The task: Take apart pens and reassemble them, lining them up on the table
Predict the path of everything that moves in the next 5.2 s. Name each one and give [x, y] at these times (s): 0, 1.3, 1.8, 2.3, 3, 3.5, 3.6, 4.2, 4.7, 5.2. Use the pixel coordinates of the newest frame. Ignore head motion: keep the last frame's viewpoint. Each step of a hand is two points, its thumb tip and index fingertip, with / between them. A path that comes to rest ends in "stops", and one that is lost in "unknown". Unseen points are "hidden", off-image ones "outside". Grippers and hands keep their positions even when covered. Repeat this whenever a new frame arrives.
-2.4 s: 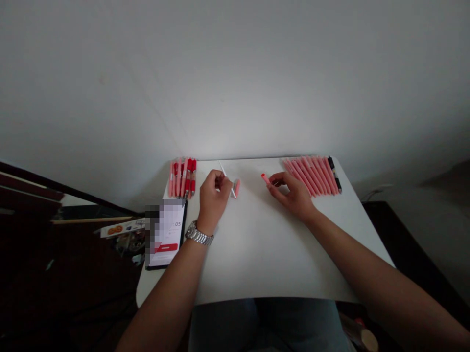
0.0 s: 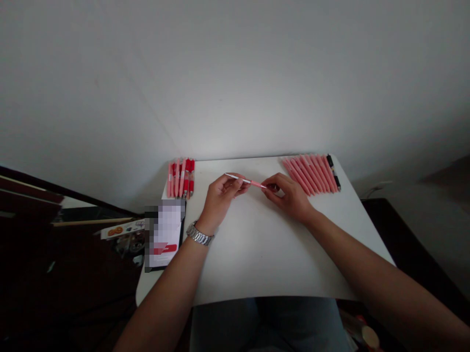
pink pen barrel with clip: [263, 187] [261, 187] [268, 179] [265, 181] [262, 184] [262, 183] [263, 183] [262, 184] [262, 185] [274, 174]
white ink refill: [242, 180] [241, 180] [232, 174] [233, 174] [237, 176] [241, 179] [242, 179] [243, 180] [243, 179] [234, 175]
left hand: [242, 181]/[244, 180] [243, 179]/[243, 181] [230, 174]/[231, 175] [230, 174]/[231, 174] [237, 177]/[238, 176] [242, 181]/[243, 179] [243, 181]/[243, 180] [243, 181]/[244, 180] [242, 180]/[244, 177] [232, 176]/[234, 174]
right hand: [264, 190]/[263, 189] [262, 191]/[259, 188] [267, 184]/[269, 180] [267, 185]/[267, 181] [265, 188]/[263, 186] [264, 187]/[262, 185] [265, 187]/[263, 184] [263, 188]/[262, 186] [264, 188]/[260, 186] [273, 181]/[273, 164]

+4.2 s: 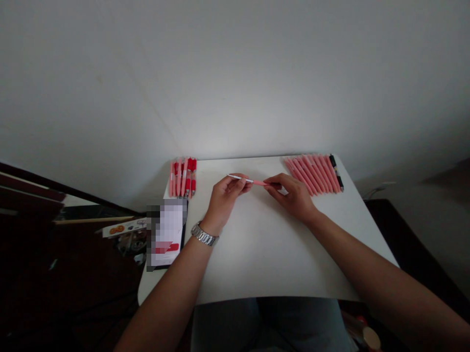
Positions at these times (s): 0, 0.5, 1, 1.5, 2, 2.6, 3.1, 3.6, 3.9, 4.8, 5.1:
pink pen barrel with clip: [264, 184] [265, 185] [277, 174] [273, 178] [278, 175] [272, 179] [270, 182] [263, 186] [259, 183] [262, 185] [263, 185]
white ink refill: [245, 180] [246, 178] [236, 174] [237, 174] [237, 174] [234, 171] [240, 175] [248, 181] [245, 179] [250, 180] [251, 180]
left hand: [246, 181]/[247, 179] [245, 179]/[247, 176] [235, 175]/[236, 173] [235, 175]/[236, 173] [234, 176]/[236, 173] [230, 173]/[231, 171] [238, 175]/[238, 174] [252, 183]/[253, 182] [247, 181]/[249, 178] [242, 179]/[248, 171] [245, 178]/[250, 170]
right hand: [266, 188]/[264, 185] [266, 188]/[263, 186] [276, 180]/[276, 164] [272, 182]/[276, 174] [279, 178]/[287, 168] [271, 183]/[269, 177] [271, 185]/[264, 181] [264, 191]/[260, 184] stops

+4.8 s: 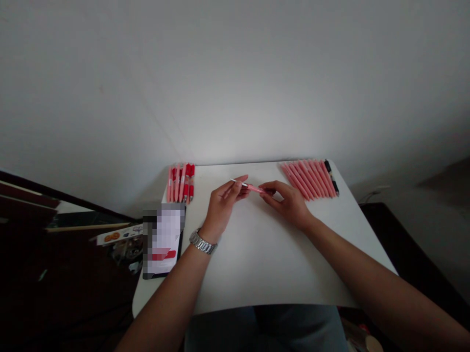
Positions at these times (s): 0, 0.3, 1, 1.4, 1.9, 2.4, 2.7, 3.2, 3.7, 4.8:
small metal spring: hidden hidden hidden hidden hidden hidden [228, 187] [230, 179] [232, 179] [236, 179]
left hand: [240, 184]/[246, 177] [243, 184]/[247, 176] [233, 187]/[237, 181] [231, 192]/[237, 186] [233, 192]/[238, 188] [234, 194]/[237, 190] [234, 187]/[233, 183] [229, 180]/[225, 177] [230, 180]/[227, 177] [236, 183]/[232, 178]

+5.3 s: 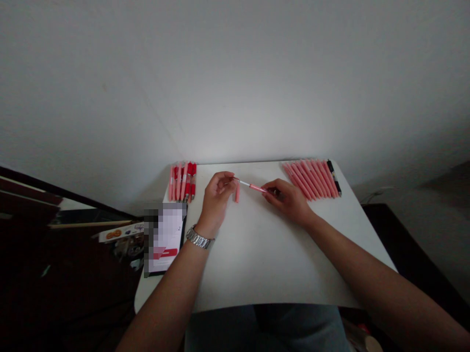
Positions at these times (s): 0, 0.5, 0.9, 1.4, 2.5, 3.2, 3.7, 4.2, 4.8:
pink pen grip section: [237, 194] [237, 194] [237, 194] [237, 192] [235, 188] [232, 182] [221, 176] [223, 177] [229, 178]
left hand: [236, 182]/[232, 177] [237, 182]/[233, 177] [231, 180]/[230, 180] [238, 190]/[238, 186] [237, 190]/[241, 183] [233, 180]/[230, 175] [220, 175]/[215, 175] [221, 175]/[215, 174] [227, 177]/[223, 176]

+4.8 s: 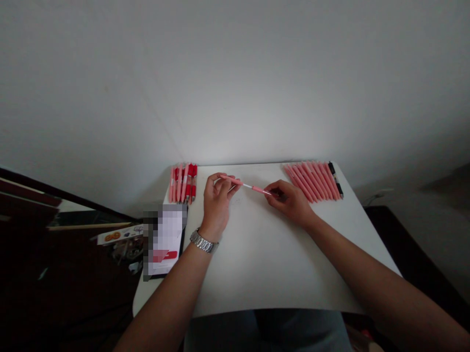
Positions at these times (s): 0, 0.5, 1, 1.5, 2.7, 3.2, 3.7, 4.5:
pink pen grip section: [232, 180] [238, 182] stops
left hand: [230, 178]/[226, 178] [239, 183]/[235, 181] [239, 184]/[236, 181] [241, 184]/[242, 181] [243, 183]/[245, 178] [238, 181]/[240, 177] [241, 182]/[243, 177] [242, 183]/[245, 178]

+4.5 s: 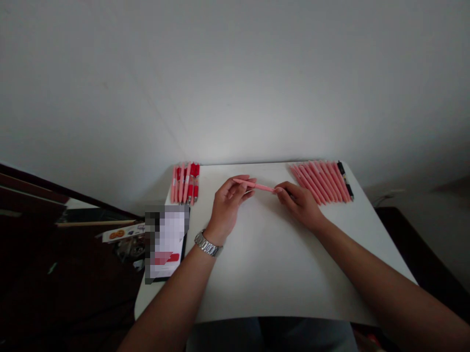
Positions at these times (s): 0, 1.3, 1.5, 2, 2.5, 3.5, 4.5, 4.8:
left hand: [246, 185]/[249, 179] [242, 182]/[244, 179] [243, 183]/[245, 180] [243, 183]/[245, 180] [244, 183]/[247, 180] [238, 180]/[244, 180] stops
right hand: [277, 191]/[275, 196] [272, 195]/[274, 185] stops

